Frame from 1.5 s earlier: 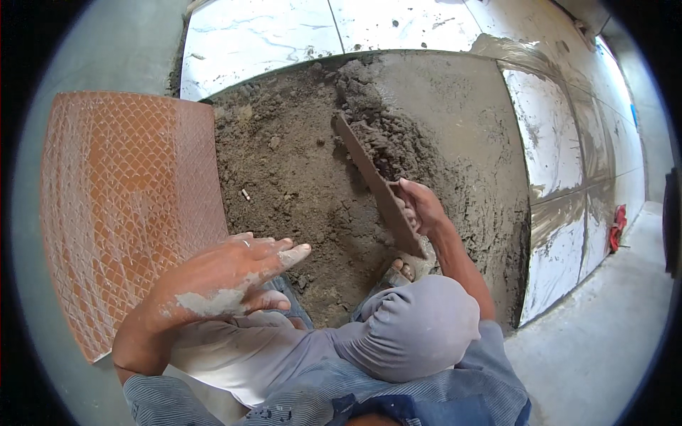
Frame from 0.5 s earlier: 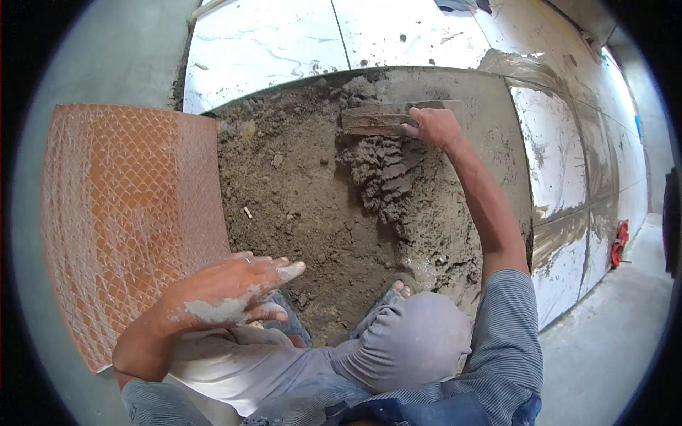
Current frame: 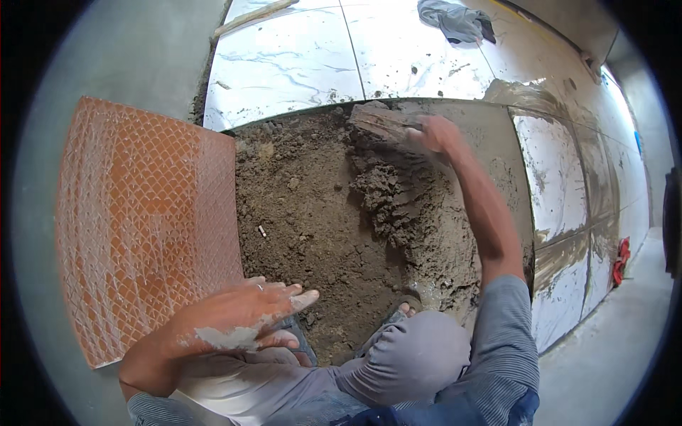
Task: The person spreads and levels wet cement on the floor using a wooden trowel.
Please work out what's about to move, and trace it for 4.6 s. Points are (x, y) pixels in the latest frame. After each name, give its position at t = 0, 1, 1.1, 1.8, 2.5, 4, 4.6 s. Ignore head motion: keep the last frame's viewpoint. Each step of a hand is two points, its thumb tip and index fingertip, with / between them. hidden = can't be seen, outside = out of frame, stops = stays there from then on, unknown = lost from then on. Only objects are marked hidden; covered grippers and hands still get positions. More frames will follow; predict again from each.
wooden trowel: (396, 129) (429, 119) (424, 119) (429, 134) (413, 137) (428, 138) (429, 155)
left hand: (296, 348)/(312, 292) (285, 370)/(292, 309) (284, 371)/(290, 312) (278, 365)/(277, 308) (269, 378)/(266, 320) (269, 364)/(271, 308) (272, 352)/(275, 298)
right hand: (415, 129)/(424, 125) (426, 112)/(439, 109) (427, 112)/(441, 109) (434, 138)/(445, 137) (412, 140)/(424, 147) (430, 134)/(437, 142) (433, 145)/(433, 149)

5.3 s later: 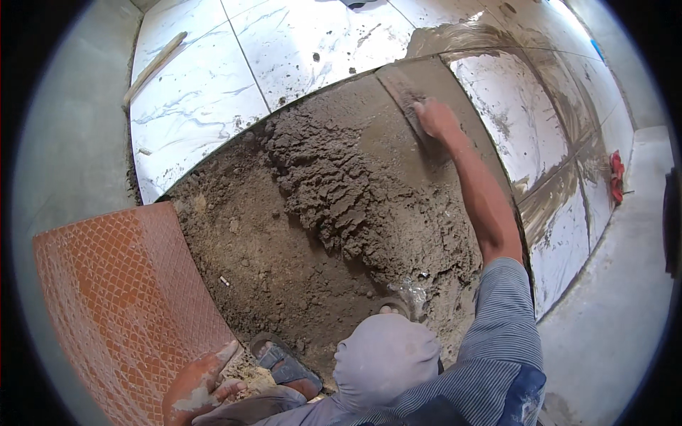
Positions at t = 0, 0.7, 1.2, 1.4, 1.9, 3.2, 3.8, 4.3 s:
wooden trowel: (411, 109) (452, 103) (445, 120) (419, 104) (444, 143) (440, 125) (425, 108) (444, 145)
left hand: (248, 389)/(231, 342) (251, 380)/(233, 333) (248, 375)/(231, 330) (256, 370)/(240, 325) (255, 374)/(243, 324) (253, 368)/(244, 319) (259, 358)/(249, 313) (253, 368)/(243, 322)
right hand: (417, 100)/(429, 103) (455, 90)/(464, 98) (450, 115)/(451, 127) (423, 85)/(419, 95) (451, 124)/(444, 131) (450, 115)/(449, 128) (436, 91)/(432, 104) (452, 129)/(451, 140)

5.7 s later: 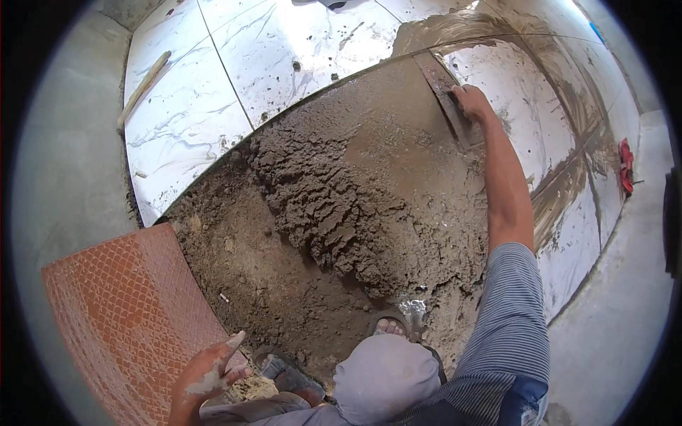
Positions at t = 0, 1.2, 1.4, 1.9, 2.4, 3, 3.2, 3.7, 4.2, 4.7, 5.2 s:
wooden trowel: (447, 100) (412, 118) (363, 143) (452, 151) (479, 212) (481, 233) (486, 250) (480, 249) (406, 151) (390, 161) (385, 168)
right hand: (453, 84)/(460, 95) (419, 104)/(421, 110) (370, 132)/(374, 131) (459, 133)/(466, 141) (489, 200)/(489, 209) (495, 228)/(491, 238) (502, 241)/(496, 252) (493, 250)/(483, 259) (411, 161)/(428, 161) (400, 158)/(415, 161) (392, 149)/(403, 163)

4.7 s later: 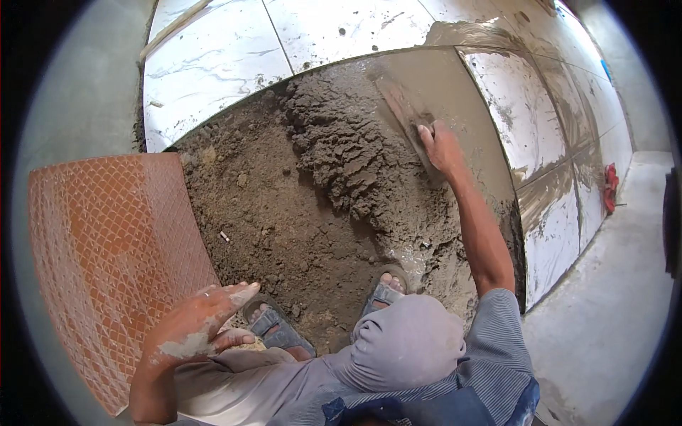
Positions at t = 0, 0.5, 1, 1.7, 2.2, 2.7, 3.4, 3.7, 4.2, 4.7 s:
wooden trowel: (411, 126) (404, 132) (363, 175) (366, 176) (367, 177) (339, 99) (332, 91) (333, 88) (358, 118) (349, 131)
left hand: (250, 343)/(250, 286) (248, 349)/(248, 291) (246, 340)/(246, 280) (250, 347)/(248, 290) (248, 359)/(243, 302) (246, 353)/(242, 302) (258, 373)/(248, 305) (255, 394)/(247, 328) (249, 384)/(243, 321) (252, 351)/(258, 290)
right hand: (421, 123)/(432, 130) (415, 115)/(419, 131) (370, 161)/(376, 171) (376, 168)/(381, 165) (380, 173)/(388, 159) (350, 94)/(363, 86) (320, 89)/(326, 89) (322, 89)/(329, 88) (342, 113)/(350, 109) (337, 137)/(344, 132)

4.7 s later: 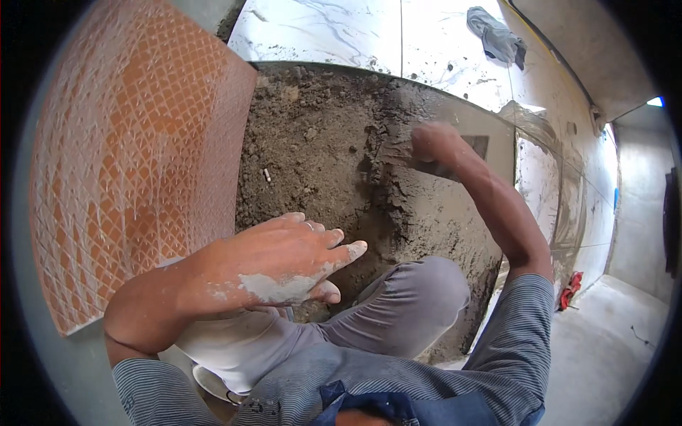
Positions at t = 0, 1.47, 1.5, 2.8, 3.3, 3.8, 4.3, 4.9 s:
wooden trowel: (432, 150) (365, 224) (360, 219) (382, 233) (382, 239) (458, 310) (451, 322) (474, 310)
left hand: (337, 298)/(357, 242) (297, 324)/(313, 315) (294, 324)/(310, 316) (302, 325)/(313, 317) (294, 326)/(311, 318) (304, 327)/(322, 318) (317, 323)/(336, 314) (313, 315)/(326, 302)
right hand: (421, 149)/(426, 149) (345, 224)/(350, 232) (338, 222)/(343, 230) (365, 235)/(367, 242) (368, 242)/(371, 250) (456, 301)/(452, 311) (440, 316)/(444, 317) (463, 303)/(462, 304)

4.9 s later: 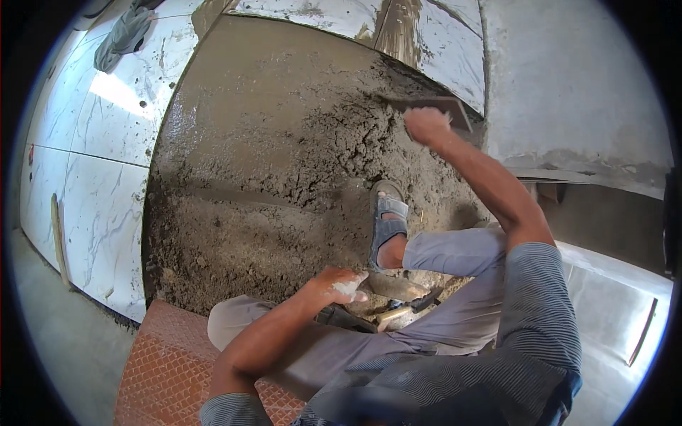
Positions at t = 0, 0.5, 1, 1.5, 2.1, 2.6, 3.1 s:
wooden trowel: (428, 110) (440, 104) (421, 156) (450, 136) (439, 111) (427, 148) (400, 171)
left hand: (364, 298)/(360, 275) (369, 296)/(369, 267) (376, 290)/(376, 264) (357, 284)/(353, 258) (368, 278)/(361, 254) unknown
right hand: (415, 121)/(416, 121) (433, 110)/(435, 112) (408, 170)/(411, 169) (434, 135)/(442, 137) (428, 118)/(436, 112) (415, 161)/(424, 157) (389, 183)/(399, 179)

